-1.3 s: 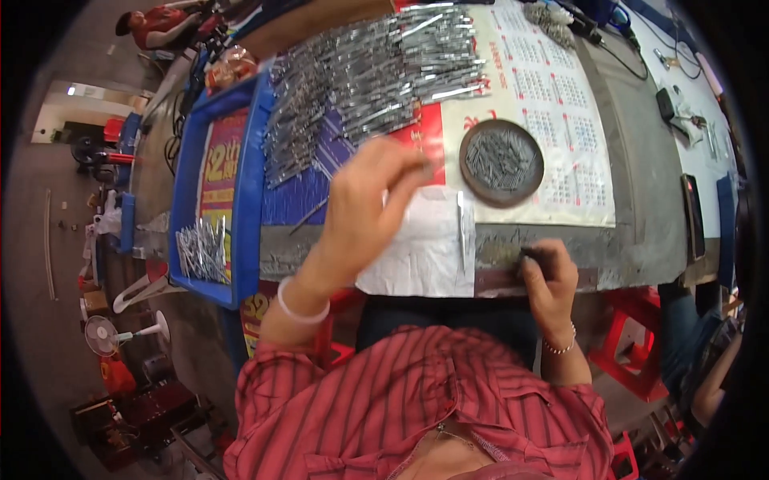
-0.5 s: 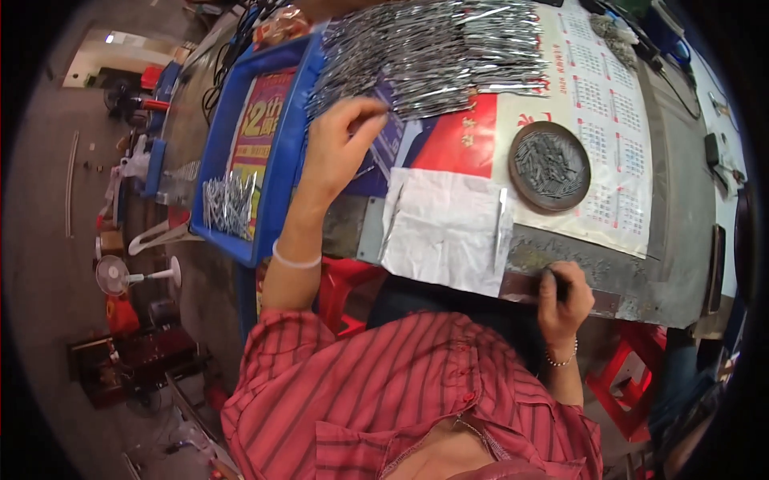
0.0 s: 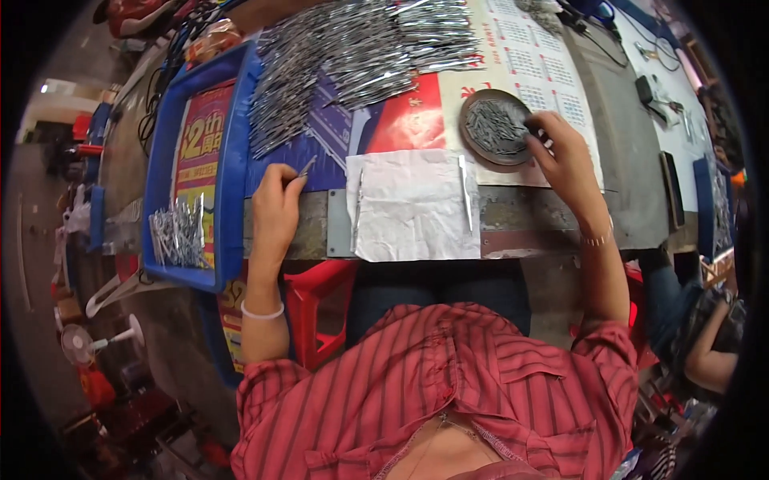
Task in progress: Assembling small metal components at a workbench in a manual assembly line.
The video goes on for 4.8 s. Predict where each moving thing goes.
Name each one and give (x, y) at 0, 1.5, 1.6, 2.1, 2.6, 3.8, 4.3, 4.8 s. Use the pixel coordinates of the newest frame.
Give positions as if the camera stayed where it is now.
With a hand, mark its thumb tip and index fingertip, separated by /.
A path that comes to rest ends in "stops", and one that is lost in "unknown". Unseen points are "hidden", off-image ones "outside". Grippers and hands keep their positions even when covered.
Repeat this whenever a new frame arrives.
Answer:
slim silver metal rod: (303, 172) hidden hidden (435, 263) (437, 263) outside hidden hidden

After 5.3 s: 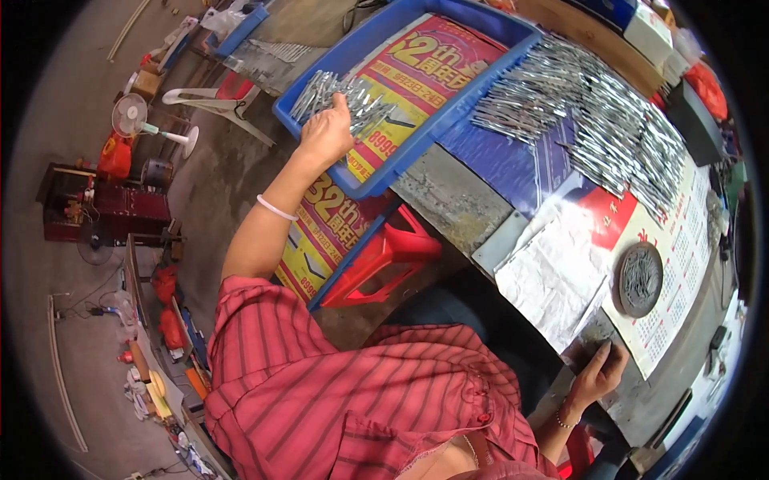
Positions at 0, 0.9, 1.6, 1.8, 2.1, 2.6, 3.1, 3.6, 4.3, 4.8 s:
slim silver metal rod: hidden (452, 196) (546, 303) (543, 310) (542, 326) (543, 332) (547, 335) (533, 336) (541, 333) (551, 340)
left hand: (342, 129)/(335, 107) (449, 197)/(469, 163) (535, 313)/(556, 305) (534, 316)/(552, 311) (536, 328)/(549, 325) (536, 337)/(549, 331) (540, 340)/(551, 334) (527, 339)/(539, 334) (535, 339)/(547, 334) (547, 344)/(555, 341)
right hand: (607, 346)/(608, 345) (636, 326)/(643, 320) (644, 278)/(649, 278) (648, 277)/(655, 279) (649, 301)/(654, 298) (619, 349)/(625, 331) (635, 366)/(642, 358) (642, 286)/(646, 282) (656, 291)/(660, 280) (601, 340)/(599, 337)

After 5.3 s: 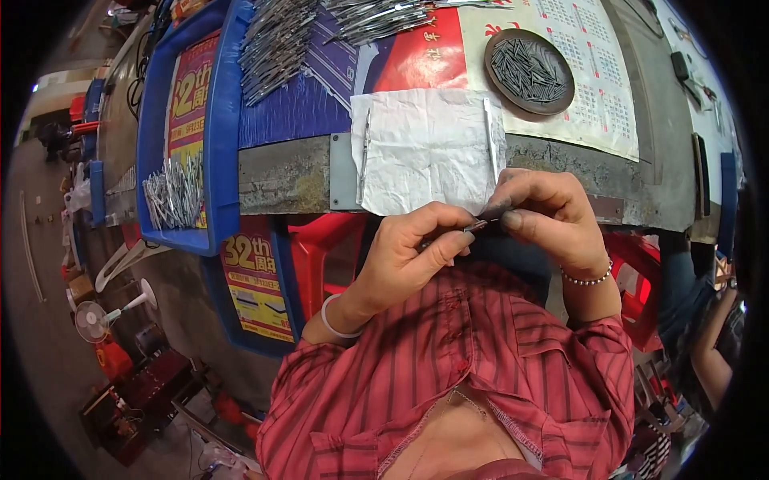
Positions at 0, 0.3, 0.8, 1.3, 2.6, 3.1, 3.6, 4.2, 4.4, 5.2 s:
slim silver metal rod: (463, 229) (464, 231) (462, 232) (467, 239) (482, 220) (508, 200) outside hidden hidden hidden
small dark gray pin: (493, 218) (491, 223) (489, 224) (482, 237) hidden hidden hidden hidden hidden hidden
left hand: (463, 238)/(470, 224) (458, 241)/(467, 226) (457, 240)/(467, 226) (461, 252)/(461, 232) (466, 234)/(474, 214) (489, 214)/(500, 194) outside outside (334, 2)/outside (192, 204)/(190, 195)
right hand: (510, 220)/(496, 211) (507, 222)/(497, 202) (503, 223)/(496, 197) (494, 241)/(493, 226) (503, 212)/(506, 216) (525, 194)/(522, 200) (572, 187)/(581, 181) (571, 182)/(577, 179) (580, 179)/(582, 177) (592, 162)/(590, 156)

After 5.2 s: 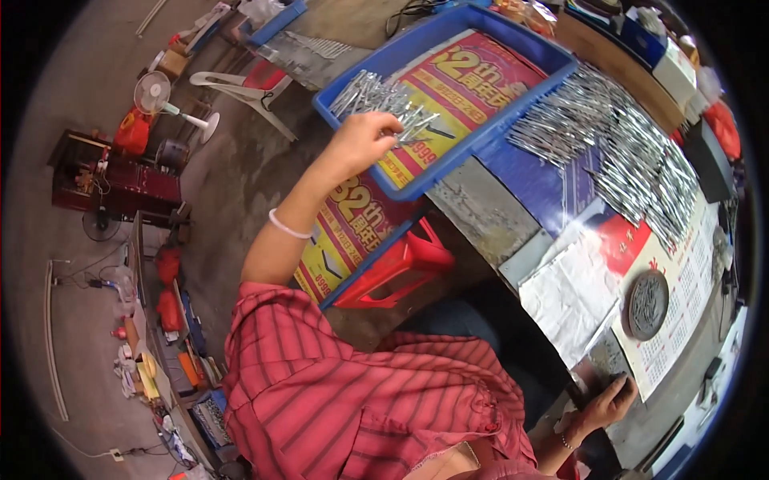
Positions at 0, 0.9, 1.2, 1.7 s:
slim silver metal rod: hidden (458, 189) (546, 333) (560, 335)
left hand: (398, 139)/(401, 131) (456, 196)/(467, 184) (538, 332)/(555, 325) (555, 342)/(567, 335)
right hand: (624, 380)/(626, 376) (646, 317)/(655, 311) (651, 308)/(657, 305) (641, 330)/(643, 314)

